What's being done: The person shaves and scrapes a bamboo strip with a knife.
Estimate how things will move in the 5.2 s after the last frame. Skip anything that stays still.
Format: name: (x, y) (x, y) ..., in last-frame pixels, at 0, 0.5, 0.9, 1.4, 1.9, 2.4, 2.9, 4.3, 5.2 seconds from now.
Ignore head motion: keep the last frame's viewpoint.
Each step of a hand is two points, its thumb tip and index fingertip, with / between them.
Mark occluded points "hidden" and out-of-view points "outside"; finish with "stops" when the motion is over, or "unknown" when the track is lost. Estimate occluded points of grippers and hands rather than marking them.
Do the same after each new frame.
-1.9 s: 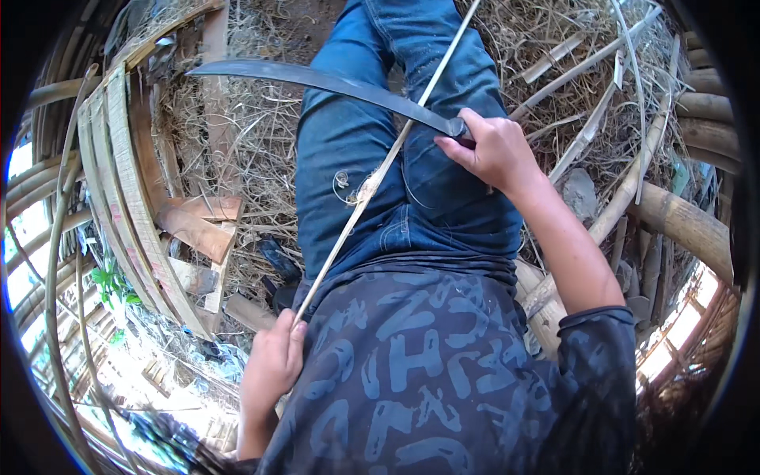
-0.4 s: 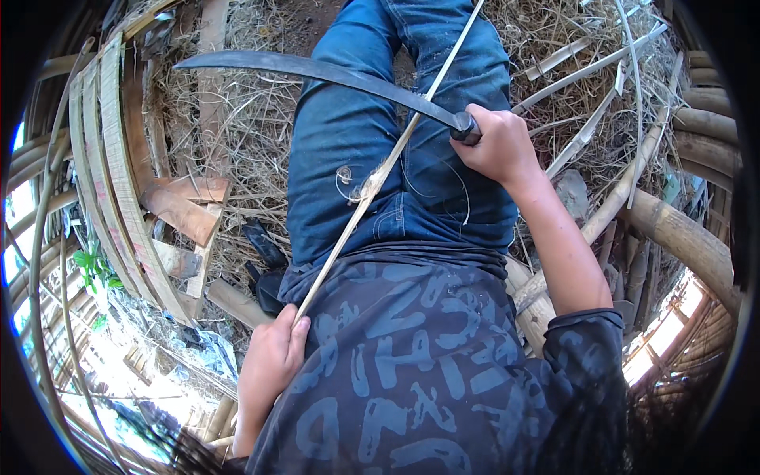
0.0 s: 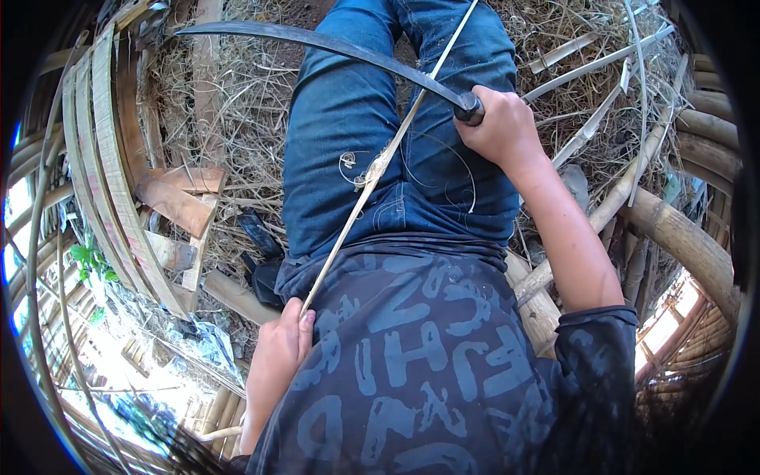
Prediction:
long steel machete knife: (344, 50) (383, 34) (421, 26) (388, 31) (432, 12) (345, 57) (347, 59) (384, 37) (384, 34)
long thin bamboo strip: (379, 169) (364, 195) (349, 216) (359, 194) (354, 230) (375, 156) (374, 157) (319, 229) (312, 236)
left hand: (311, 310)/(301, 322) (303, 328)/(301, 335) (285, 350)/(279, 359) (289, 338)/(281, 346) (288, 358)/(281, 364) (303, 297)/(292, 308) (312, 301)/(291, 307) (268, 369)/(258, 368) (254, 354)/(254, 365)
right hand: (460, 112)/(476, 108) (463, 100)/(477, 101) (471, 93)/(484, 95) (466, 97)/(481, 101) (474, 89)/(489, 92) (461, 122)/(473, 114) (464, 117)/(480, 113) (470, 89)/(486, 90) (470, 89)/(486, 91)

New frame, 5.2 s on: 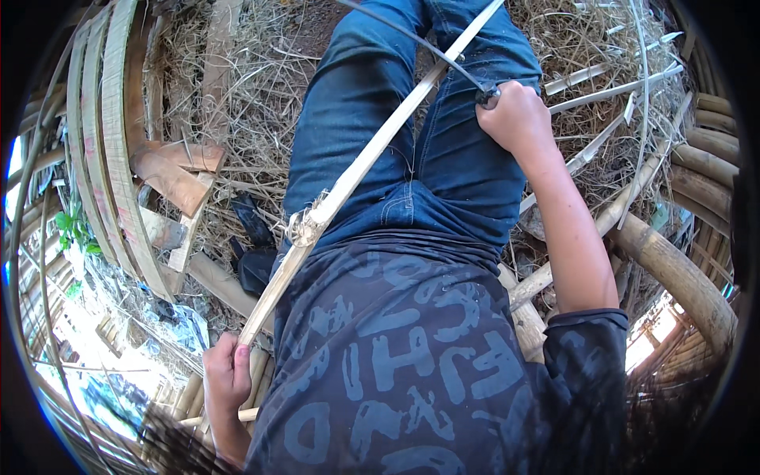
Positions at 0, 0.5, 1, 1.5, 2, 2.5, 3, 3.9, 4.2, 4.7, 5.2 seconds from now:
long steel machete knife: (410, 34) (450, 30) (547, 4) (447, 31) (405, 40) (390, 53) (369, 71) (424, 40) (388, 54) (363, 65) (461, 36)
long thin bamboo strip: (311, 226) (281, 253) (318, 200) (415, 153) (442, 117) (421, 119) (410, 129) (369, 157) (388, 139) (402, 128) (356, 184)
left hand: (241, 343)/(240, 355) (223, 351)/(221, 362) (238, 311)/(230, 320) (309, 256)/(302, 265) (348, 222)/(341, 252) (331, 234)/(325, 262) (318, 255)/(315, 283) (286, 289)/(287, 312) (313, 265)/(318, 269) (323, 262)/(311, 275) (284, 318)/(276, 328)
right hand: (485, 99)/(499, 104) (499, 96)/(512, 98) (548, 118)/(555, 129) (483, 137)/(498, 153) (475, 127)/(501, 134) (462, 121)/(493, 130) (450, 131)/(487, 131) (477, 102)/(500, 120) (459, 122)/(488, 131) (444, 125)/(484, 130) (491, 90)/(507, 112)

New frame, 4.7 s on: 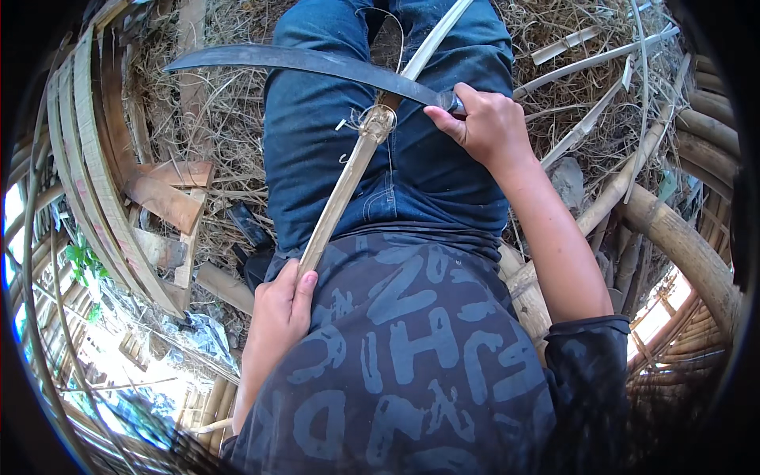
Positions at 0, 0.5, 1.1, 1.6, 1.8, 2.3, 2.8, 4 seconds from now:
long steel machete knife: (327, 63) (430, 14) (365, 13) (359, 34) (366, 25) outside (588, 38) (569, 40)
long thin bamboo strip: (376, 123) (337, 187) (344, 121) (347, 98) (349, 100) (356, 105) (325, 183) (315, 176)
left hand: (310, 272)/(301, 285) (282, 326)/(277, 336) (287, 255)/(275, 271) (291, 191)/(268, 200) (292, 189)/(269, 191) (291, 193)/(267, 195) (252, 241)/(244, 248) (247, 231)/(249, 233)
right hand: (421, 114)/(468, 112) (469, 69)/(493, 90) (448, 90)/(482, 111) (438, 111)/(476, 116) (442, 102)/(481, 119) (521, 102)/(529, 106) (558, 134)/(560, 127) (550, 104)/(559, 114)

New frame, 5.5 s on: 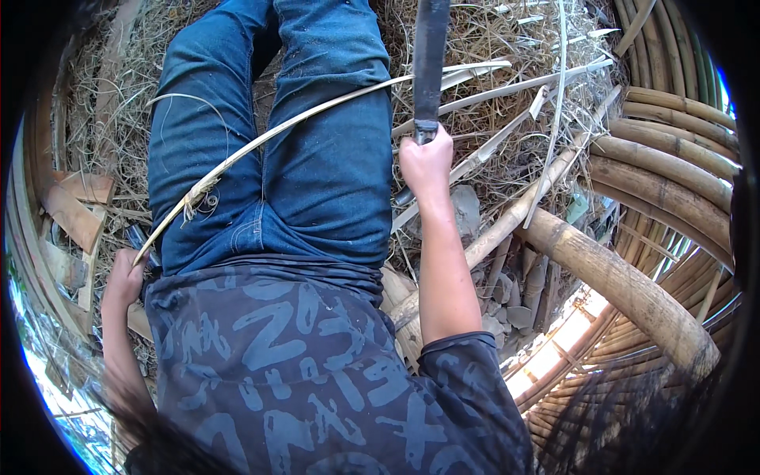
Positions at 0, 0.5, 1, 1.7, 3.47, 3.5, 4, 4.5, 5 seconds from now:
long steel machete knife: (427, 69) (459, 57) (413, 65) (390, 63) (400, 68) (399, 67) (392, 64) (405, 72) (408, 80)
long thin bamboo strip: (204, 185) (206, 187) (208, 182) (217, 175) (295, 110) (295, 108) (293, 103) (299, 102) (318, 88)
left hand: (142, 257)/(138, 258) (143, 257)/(139, 258) (147, 251)/(143, 255) (153, 250)/(149, 255) (171, 181)/(158, 194) (170, 181)/(157, 194) (171, 168)/(161, 179) (172, 177)/(154, 194) (165, 165)/(146, 183)
right hand: (413, 138)/(414, 134) (441, 121)/(442, 119) (407, 137)/(407, 132) (392, 142)/(394, 132) (399, 148)/(397, 141) (398, 148)/(396, 142) (398, 148)/(398, 151) (400, 151)/(404, 152) (396, 156)/(398, 156)

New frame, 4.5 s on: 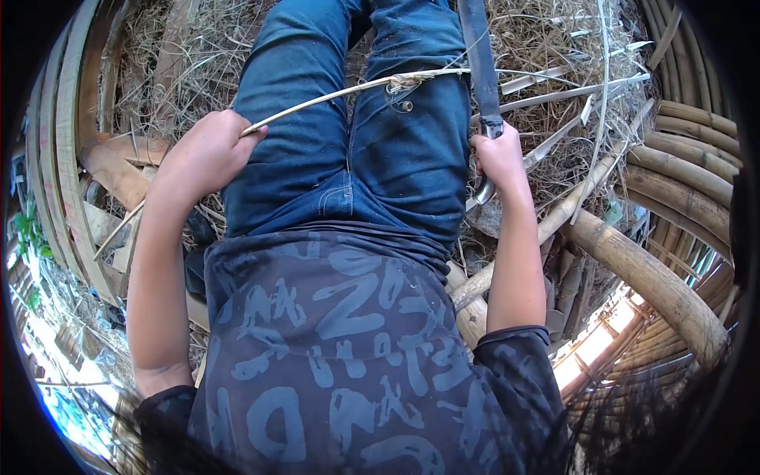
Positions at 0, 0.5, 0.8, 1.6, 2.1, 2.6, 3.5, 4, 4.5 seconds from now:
long steel machete knife: (482, 69) (487, 76) (491, 77) (480, 86) (470, 92) (448, 85) (448, 91) (439, 94) (444, 97)
long thin bamboo strip: (401, 78) (422, 68) (419, 62) (412, 63) (435, 62) (416, 66) (418, 72) (402, 68) (411, 67)
left hand: (263, 130)/(236, 146) (265, 113)/(235, 130) (265, 105)/(234, 122) (265, 111)/(230, 132) (287, 99)/(254, 110) (269, 110)/(234, 129) (288, 119)/(255, 143) (268, 108)/(240, 125) (281, 103)/(256, 121)
right hand: (475, 138)/(478, 140) (474, 141)/(476, 141) (471, 139)/(471, 139) (447, 155)/(456, 151) (447, 167)/(455, 166) (436, 183)/(445, 166) (431, 183)/(440, 169) (432, 190)/(443, 175) (432, 193)/(437, 177)

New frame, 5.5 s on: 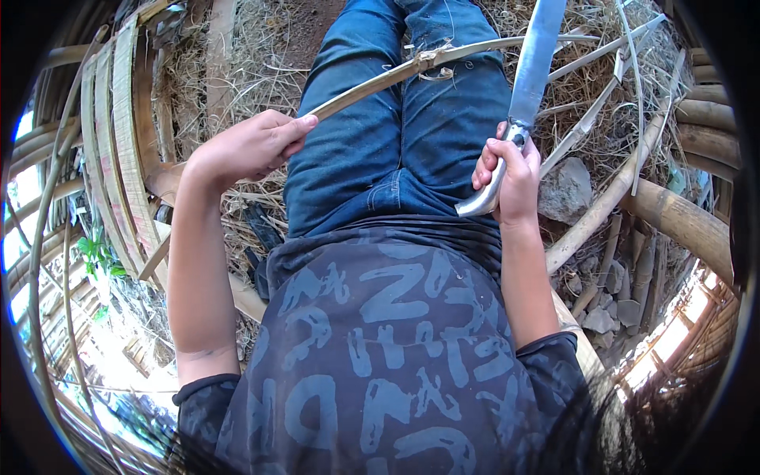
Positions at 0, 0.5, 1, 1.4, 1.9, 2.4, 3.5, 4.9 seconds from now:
long steel machete knife: (532, 71) (532, 58) (527, 73) (461, 63) (251, 105) (250, 167) (244, 181) (314, 84)
long thin bamboo strip: (425, 61) (298, 17) (351, 51) (346, 52) (342, 48) (358, 59) (351, 51) (351, 53)
left hand: (314, 116)/(279, 154) (263, 76)/(258, 118) (289, 155)/(292, 158) (296, 201)/(299, 220) (309, 206)/(306, 210) (327, 213)/(319, 214) (314, 225)/(299, 228) (325, 182)/(320, 188)
right hand: (492, 138)/(500, 134) (486, 136)/(494, 132) (486, 144)/(496, 141) (433, 141)/(448, 133) (346, 184)/(370, 153) (346, 205)/(382, 176) (365, 199)/(378, 180) (406, 116)/(407, 104)

